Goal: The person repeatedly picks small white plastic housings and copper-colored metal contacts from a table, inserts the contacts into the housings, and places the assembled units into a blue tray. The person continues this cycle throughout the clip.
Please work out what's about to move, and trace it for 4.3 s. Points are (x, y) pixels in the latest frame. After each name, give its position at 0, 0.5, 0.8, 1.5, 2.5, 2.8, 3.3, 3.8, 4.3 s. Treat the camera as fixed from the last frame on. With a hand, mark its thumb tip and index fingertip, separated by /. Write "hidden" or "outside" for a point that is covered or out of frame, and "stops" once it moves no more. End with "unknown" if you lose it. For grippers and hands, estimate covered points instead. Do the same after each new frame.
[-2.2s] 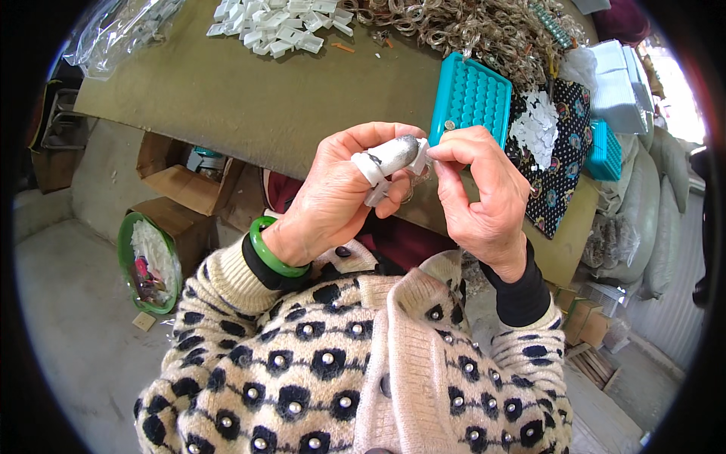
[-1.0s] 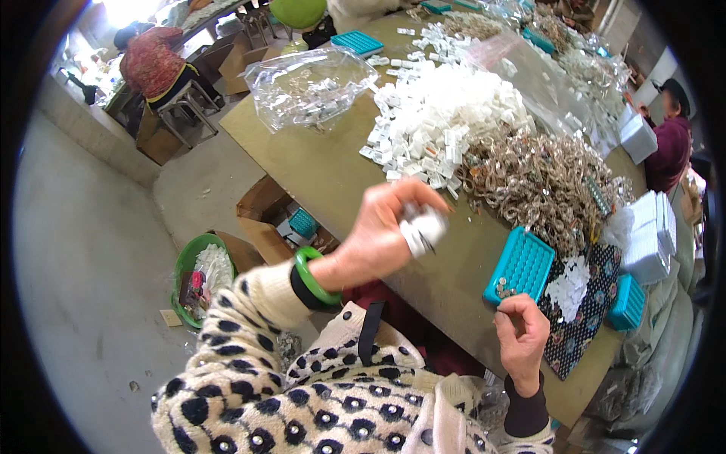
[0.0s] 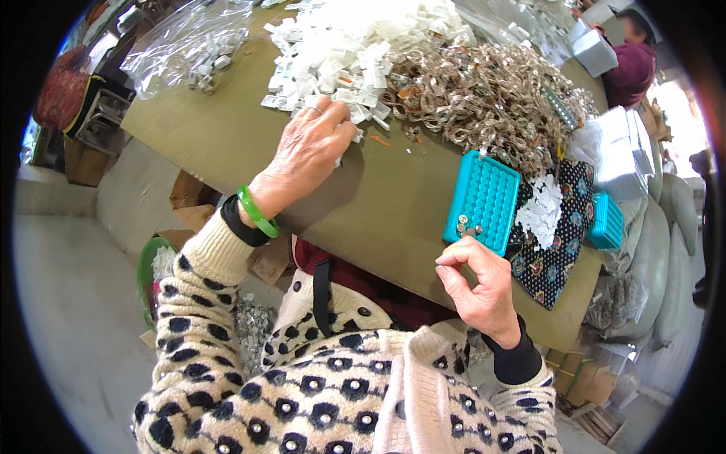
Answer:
white hinged plastic housing: hidden (420, 216) (436, 204) (419, 204) (406, 189) (408, 201) (408, 202) (405, 202) (418, 203)
coiled wire with metal contact: hidden hidden hidden (549, 105) (466, 232) (432, 220) (441, 230) (441, 228) (444, 238)
left hand: (332, 138)/(350, 131) (433, 228)/(435, 189) (444, 226)/(448, 194) (427, 219)/(426, 203) (422, 208)/(407, 188) (422, 216)/(408, 196) (423, 220)/(415, 206) (424, 221)/(410, 206) (421, 227)/(428, 200)
right hand: (442, 266)/(446, 263) (446, 229)/(446, 214) (448, 233)/(448, 219) (551, 91)/(552, 92) (450, 222)/(454, 200) (437, 229)/(441, 222) (450, 237)/(455, 236) (439, 236)/(444, 215) (450, 230)/(457, 227)

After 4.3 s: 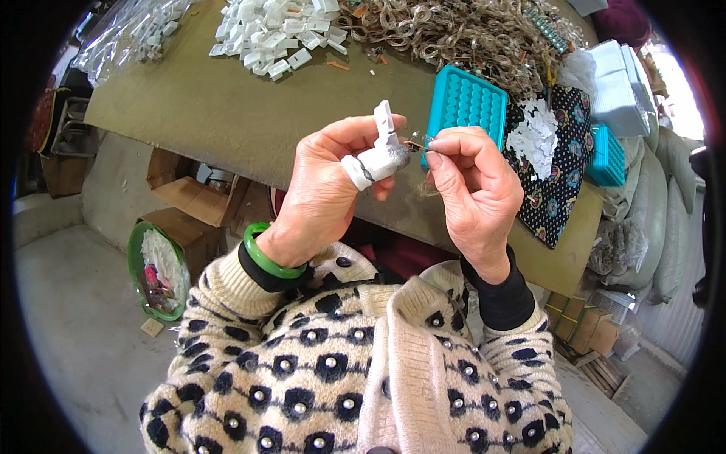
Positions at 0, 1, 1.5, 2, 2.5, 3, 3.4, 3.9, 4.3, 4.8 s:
white hinged plastic housing: (386, 126) (412, 129) (409, 135) (388, 132) (400, 129) (417, 154) (406, 171) (410, 155) (404, 152) (418, 146)
coiled wire with metal contact: (422, 165) (429, 216) (421, 151) (412, 200) (406, 175) (399, 207) (394, 232) (404, 220) (404, 217) (399, 204)
left hand: (391, 152)/(399, 122) (401, 160)/(399, 130) (404, 155)/(396, 135) (371, 136)/(386, 128) (389, 147)/(393, 125) (404, 184)/(416, 157) (397, 183)/(403, 167) (409, 168)/(403, 154) (399, 159)/(396, 153) (409, 167)/(414, 141)
right hand: (429, 155)/(437, 150) (428, 165)/(430, 161) (432, 166)/(426, 158) (413, 158)/(424, 152) (416, 153)/(416, 138) (408, 162)/(409, 157) (478, 154)/(485, 146) (481, 147)/(483, 143) (466, 159)/(465, 148) (461, 148)/(461, 141)

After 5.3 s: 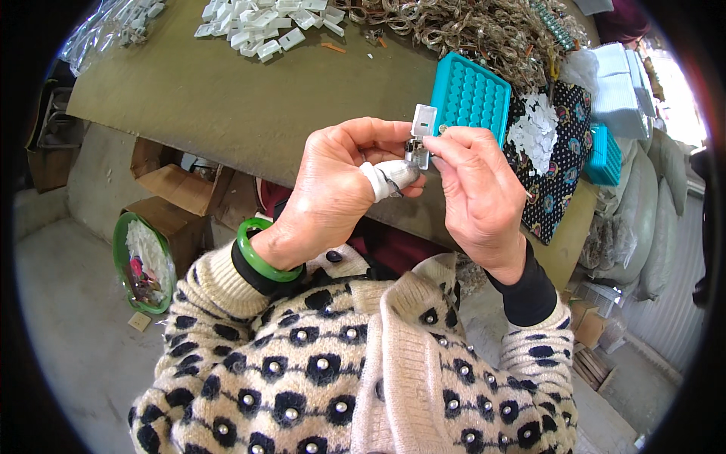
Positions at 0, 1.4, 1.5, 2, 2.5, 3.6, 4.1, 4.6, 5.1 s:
white hinged plastic housing: (421, 136) (417, 129) (417, 128) (418, 127) (417, 134) (413, 135) (405, 143) (404, 156) (396, 145)
coiled wire with metal contact: hidden (399, 194) (402, 195) (419, 185) hidden hidden hidden hidden (420, 174)
left hand: (413, 167)/(417, 134) (386, 137)/(407, 120) (384, 137)/(408, 119) (386, 139)/(406, 120) (390, 150)/(406, 129) (380, 144)/(399, 128) (376, 146)/(386, 123) (380, 155)/(397, 142) (371, 141)/(384, 121)
right hand: (437, 163)/(434, 143) (447, 142)/(441, 124) (449, 141)/(442, 122) (455, 137)/(452, 122) (430, 140)/(423, 126) (428, 117)/(421, 93) (407, 145)/(412, 113) (386, 159)/(402, 135) (486, 186)/(498, 169)

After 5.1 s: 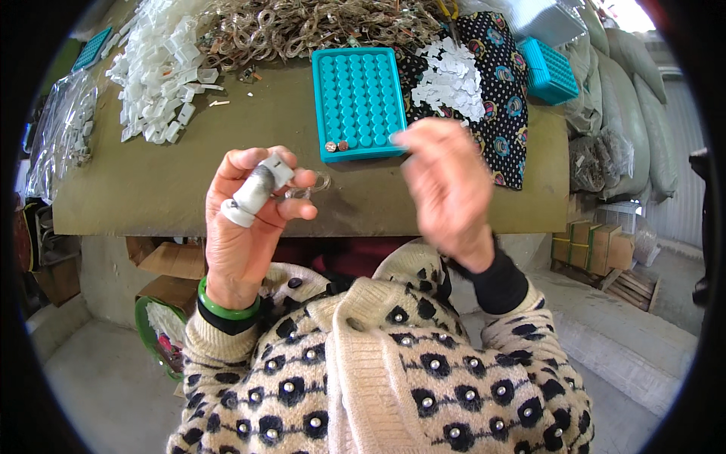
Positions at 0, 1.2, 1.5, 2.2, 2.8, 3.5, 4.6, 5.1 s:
white hinged plastic housing: (277, 171) (313, 184) (313, 178) (307, 178) (293, 156) (293, 164) hidden (242, 165)
coiled wire with metal contact: (311, 186) hidden hidden hidden (325, 195) (340, 189) hidden hidden
coiled wire with metal contact: hidden hidden hidden hidden hidden outside (291, 108) (280, 135)
left hand: (247, 181)/(261, 155) (290, 183)/(299, 159) (284, 177)/(300, 157) (290, 179)/(295, 160) (283, 145)/(296, 133) (283, 146)/(297, 136) (241, 132)/(256, 105) (268, 148)/(263, 119)
right hand: (400, 164)/(402, 141) (341, 168)/(338, 163) (328, 168)/(336, 165) (321, 179)/(313, 168) (388, 12)/(387, 3) outside (328, 68)/(327, 58) (293, 141)/(278, 125)

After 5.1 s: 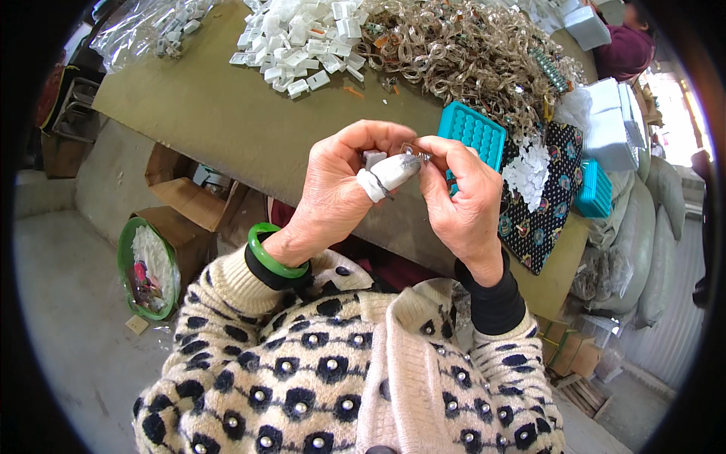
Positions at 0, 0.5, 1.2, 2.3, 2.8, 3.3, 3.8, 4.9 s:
white hinged plastic housing: (373, 159) (377, 190) (384, 212) hidden hidden hidden (382, 166) hidden
white hinged plastic housing: hidden hidden hidden hidden (325, 107) (434, 156) (420, 149) (397, 152)
coiled wire with metal contact: hidden hidden hidden (236, 85) (246, 97) hidden hidden hidden
coiled wire with metal contact: (417, 154) (414, 164) (424, 200) (398, 200) (399, 206) (433, 175) (438, 187) (446, 205)
left hand: (406, 160)/(409, 133) (381, 150)/(394, 147) (390, 171)/(410, 181) (283, 112)/(304, 91) (307, 115)/(317, 100) (412, 178)/(423, 152) (396, 174)/(411, 138) (396, 164)/(395, 151)
right hand: (421, 164)/(422, 147) (418, 171)/(421, 157) (436, 191)/(434, 195) (402, 183)/(402, 174) (401, 185)/(401, 179) (438, 171)/(440, 165) (446, 179)/(445, 177) (423, 175)/(430, 172)

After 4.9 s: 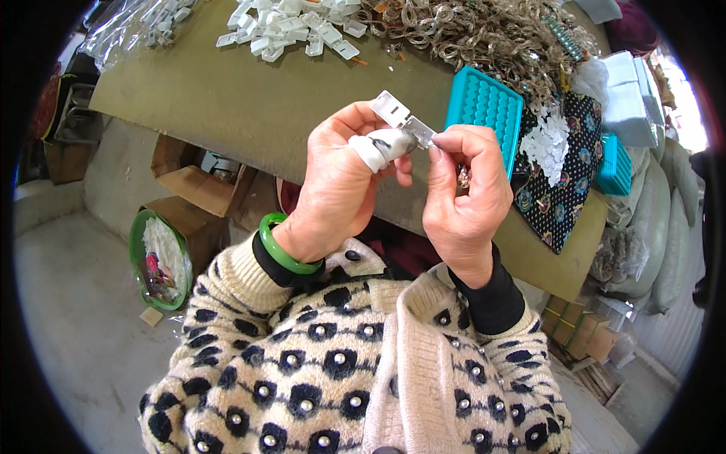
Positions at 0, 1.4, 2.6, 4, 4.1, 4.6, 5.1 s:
white hinged plastic housing: (404, 120) (416, 165) (437, 142) (400, 122) (397, 119) (388, 116) (394, 123)
coiled wire with metal contact: (462, 178) (420, 214) hidden (410, 169) (406, 168) (397, 165) (404, 169)
teal plastic battery tray: (483, 118) (483, 118) (483, 118) (480, 125) (483, 127) (622, 210) (593, 207)
left hand: (403, 133)/(401, 119) (417, 172)/(421, 165) (429, 165)/(432, 135) (393, 134)/(395, 119) (391, 134)/(392, 121) (381, 129)/(383, 118) (385, 137)/(387, 122)
right hand: (435, 145)/(441, 141) (464, 161)/(476, 159) (453, 162)/(456, 147) (474, 181)/(478, 183) (479, 173)/(487, 176) (624, 249)/(624, 246) (583, 200)/(583, 204)

